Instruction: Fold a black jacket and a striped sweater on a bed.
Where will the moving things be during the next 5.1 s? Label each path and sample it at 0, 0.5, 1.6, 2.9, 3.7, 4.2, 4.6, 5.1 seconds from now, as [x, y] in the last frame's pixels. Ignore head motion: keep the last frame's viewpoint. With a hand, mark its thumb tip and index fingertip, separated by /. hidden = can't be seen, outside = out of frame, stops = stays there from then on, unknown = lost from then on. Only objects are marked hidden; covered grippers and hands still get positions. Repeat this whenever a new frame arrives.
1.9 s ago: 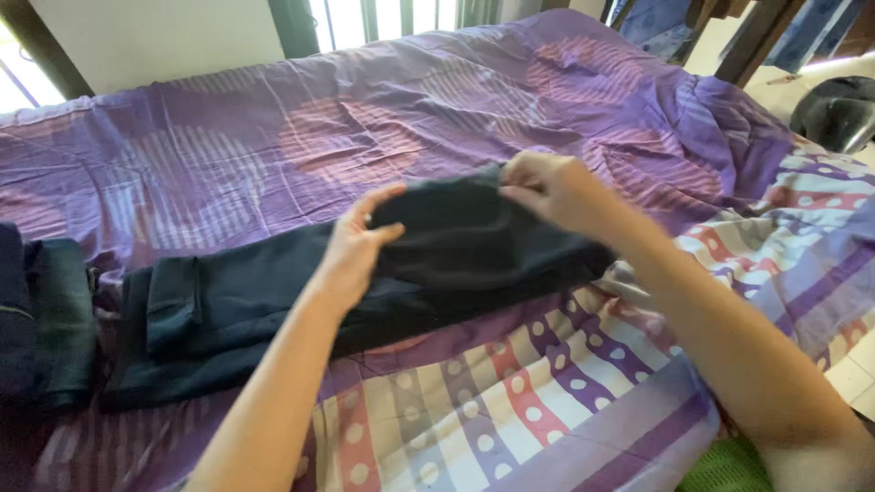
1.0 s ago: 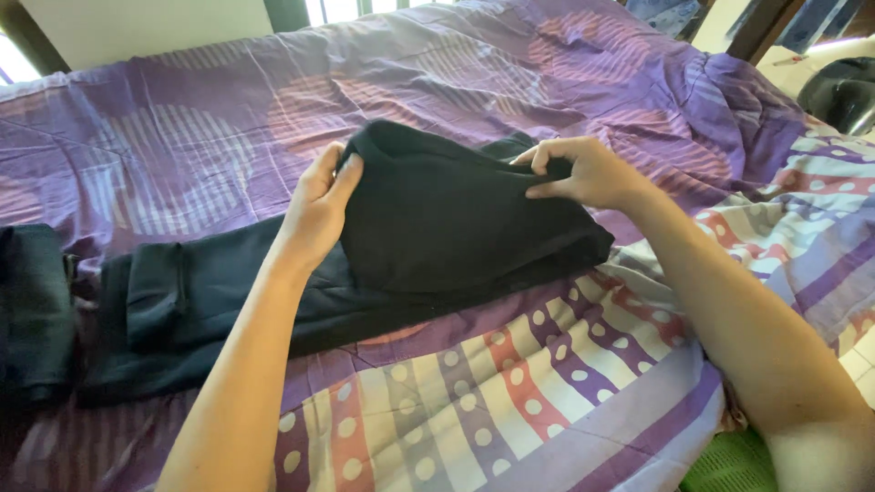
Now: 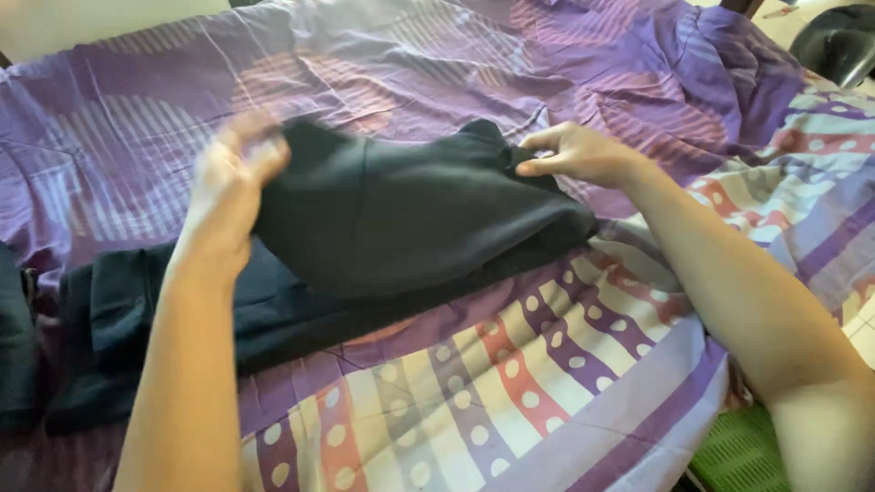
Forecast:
black zip-up hooded jacket: [342, 267] [340, 274] [352, 258] [324, 277] [346, 265] [337, 280] [193, 185] [264, 366]
left hand: [274, 136]/[266, 111] [328, 190]/[281, 166] [437, 225]/[420, 181] [342, 291]/[391, 254] [130, 240]/[118, 228] [157, 311]/[176, 312] [17, 363]/[36, 332] outside/[265, 482]
right hand: [519, 169]/[512, 157] [512, 156]/[513, 164] [486, 208]/[471, 184] [520, 253]/[464, 232] [421, 316]/[367, 248] [418, 244]/[362, 234] outside [355, 279]/[283, 249]

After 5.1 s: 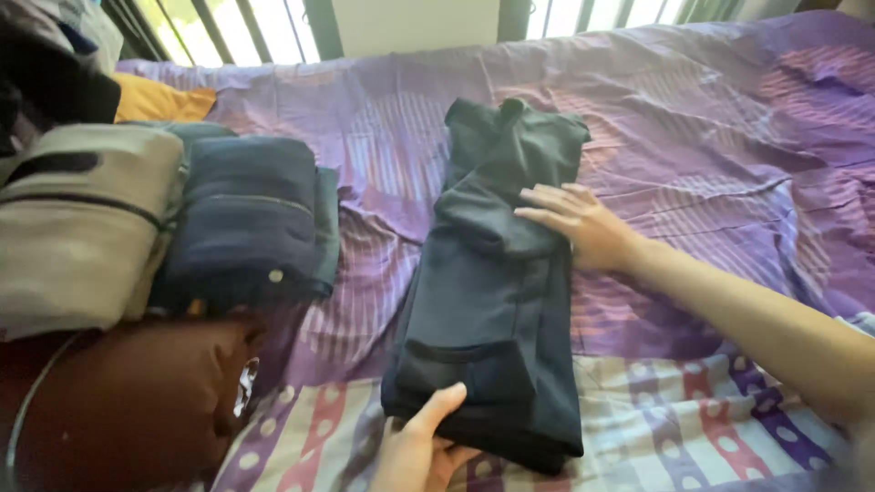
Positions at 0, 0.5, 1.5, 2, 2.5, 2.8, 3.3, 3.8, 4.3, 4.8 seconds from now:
black zip-up hooded jacket: [495, 280] [504, 271] [539, 263] [541, 266] [541, 266] [541, 266] [532, 236] [538, 230] [547, 230] [541, 233]
left hand: [454, 384]/[455, 367] [383, 366]/[417, 320] [469, 451]/[513, 393] [477, 327]/[467, 260] [466, 382]/[519, 345] [486, 397]/[530, 380] [467, 291]/[469, 324] [491, 270]/[499, 266] [504, 274]/[504, 267] [438, 327]/[524, 276]
right hand: [554, 254]/[517, 208] [569, 373]/[521, 319] [642, 403]/[596, 354] [577, 338]/[549, 296] [677, 406]/[562, 361] [622, 398]/[559, 368] [598, 303]/[576, 301] [605, 299]/[587, 284] [595, 299]/[610, 289] [637, 352]/[573, 290]

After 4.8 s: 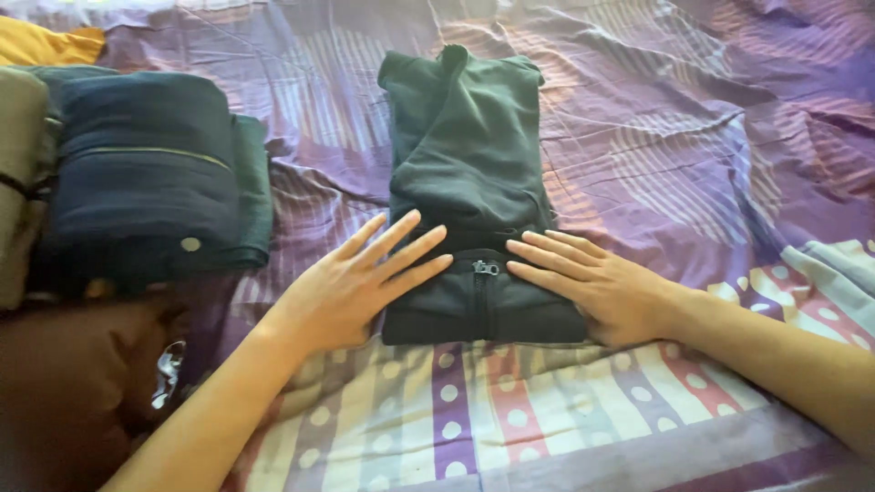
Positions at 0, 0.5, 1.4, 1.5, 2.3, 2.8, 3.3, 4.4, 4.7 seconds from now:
black zip-up hooded jacket: [469, 202] [476, 214] [496, 226] [493, 214] [491, 192] [482, 192] [467, 200] [508, 228] [488, 199]
left hand: [366, 316]/[454, 252] [405, 295]/[462, 262] [440, 338]/[457, 290] [435, 283]/[425, 293] [417, 181]/[433, 211] [419, 186]/[422, 108] [384, 276]/[426, 181] [440, 262]/[426, 275] [418, 192]/[400, 251]
right hand: [576, 320]/[508, 262] [549, 318]/[502, 278] [583, 321]/[561, 305] [580, 272]/[568, 242] [550, 174]/[534, 182] [547, 193]/[497, 170] [549, 269]/[510, 186] [569, 234]/[558, 208] [537, 173]/[556, 152]

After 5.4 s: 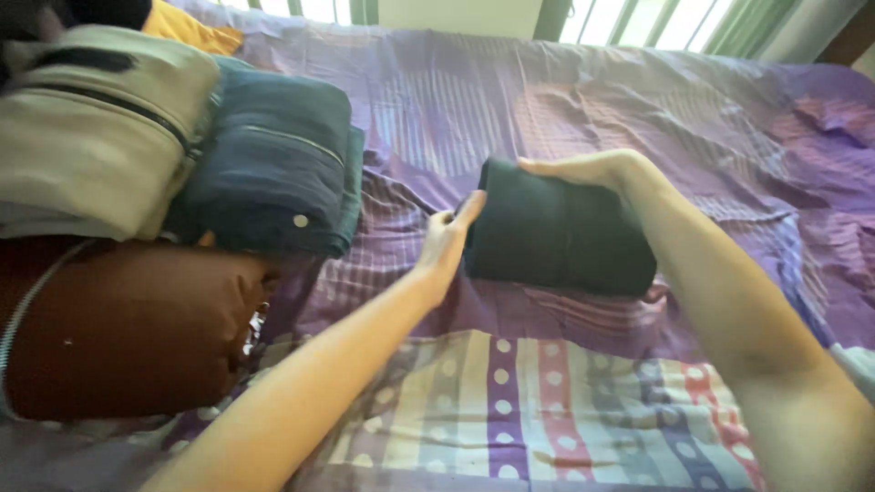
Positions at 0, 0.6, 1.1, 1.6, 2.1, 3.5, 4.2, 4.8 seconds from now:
black zip-up hooded jacket: [561, 232] [606, 270] [593, 240] [594, 241] [592, 240] [583, 239] [581, 235] [567, 269]
left hand: [461, 189]/[458, 208] [566, 292]/[542, 193] [530, 321]/[549, 230] [551, 263]/[577, 211] [576, 276]/[578, 209] [554, 299]/[599, 230] [559, 293]/[590, 273] [507, 287]/[527, 232]
right hand: [524, 164]/[534, 188] [630, 300]/[626, 176] [588, 309]/[628, 225] [627, 254]/[616, 216] [610, 276]/[625, 249] [596, 302]/[597, 211] [613, 282]/[608, 245] [627, 312]/[635, 266]

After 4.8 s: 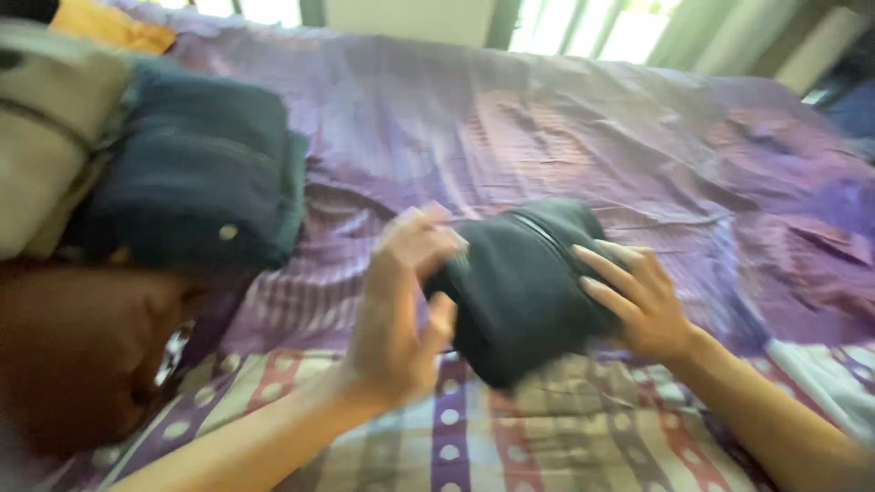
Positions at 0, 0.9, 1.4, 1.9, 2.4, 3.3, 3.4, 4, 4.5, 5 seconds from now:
black zip-up hooded jacket: [522, 290] [498, 295] [519, 251] [524, 258] [521, 290] [538, 279] [537, 278] [549, 256] [530, 259] [534, 258]
left hand: [461, 315]/[478, 257] [462, 302]/[464, 295] [510, 348]/[507, 291] [581, 308]/[576, 300] [576, 275]/[602, 245] [568, 223]/[583, 217] [565, 223]/[580, 215] [563, 219]/[579, 213] [494, 197]/[476, 213] [475, 192]/[480, 208]
right hand: [583, 326]/[588, 282] [585, 271]/[532, 247] [569, 236]/[549, 226] [533, 231]/[513, 227] [535, 242]/[506, 236] [622, 264]/[625, 241] [624, 259]/[623, 243] [624, 313]/[587, 240] [607, 279]/[598, 227] [615, 253]/[591, 218]

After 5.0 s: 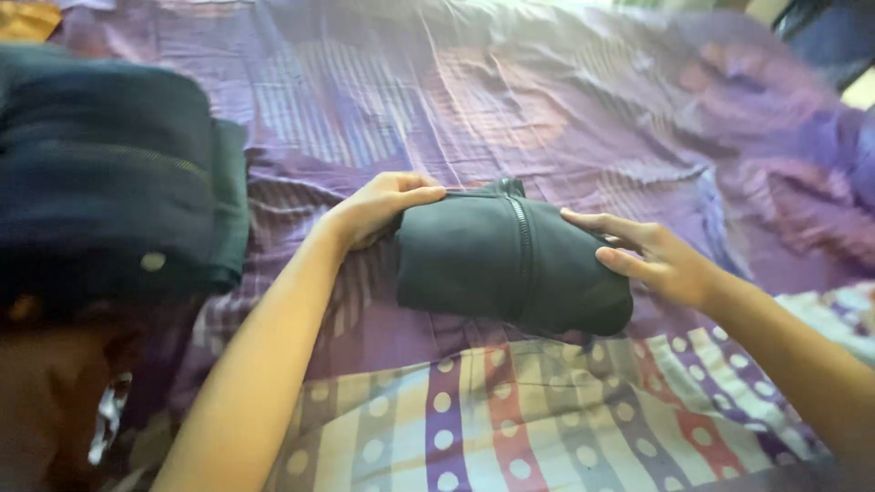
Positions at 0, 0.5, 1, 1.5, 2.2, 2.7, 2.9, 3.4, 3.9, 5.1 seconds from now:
black zip-up hooded jacket: [511, 260] [512, 273] [501, 273] [512, 209] [514, 215] [511, 215] [512, 213] [517, 201] [523, 222] [510, 232]
left hand: [441, 191]/[449, 206] [445, 213]/[456, 213] [456, 219]/[444, 203] [443, 234]/[482, 173] [446, 239]/[479, 183] [442, 243]/[480, 184] [442, 239]/[479, 183] [458, 211]/[460, 143] [459, 147]/[438, 138] [436, 163]/[421, 169]
right hand: [599, 253]/[570, 212] [521, 195]/[509, 213] [556, 269]/[520, 188] [545, 264]/[542, 197] [541, 263]/[544, 251] [522, 219]/[554, 208] [541, 200]/[560, 195] [572, 267]/[608, 153] [610, 203]/[584, 204] [585, 195]/[584, 217]

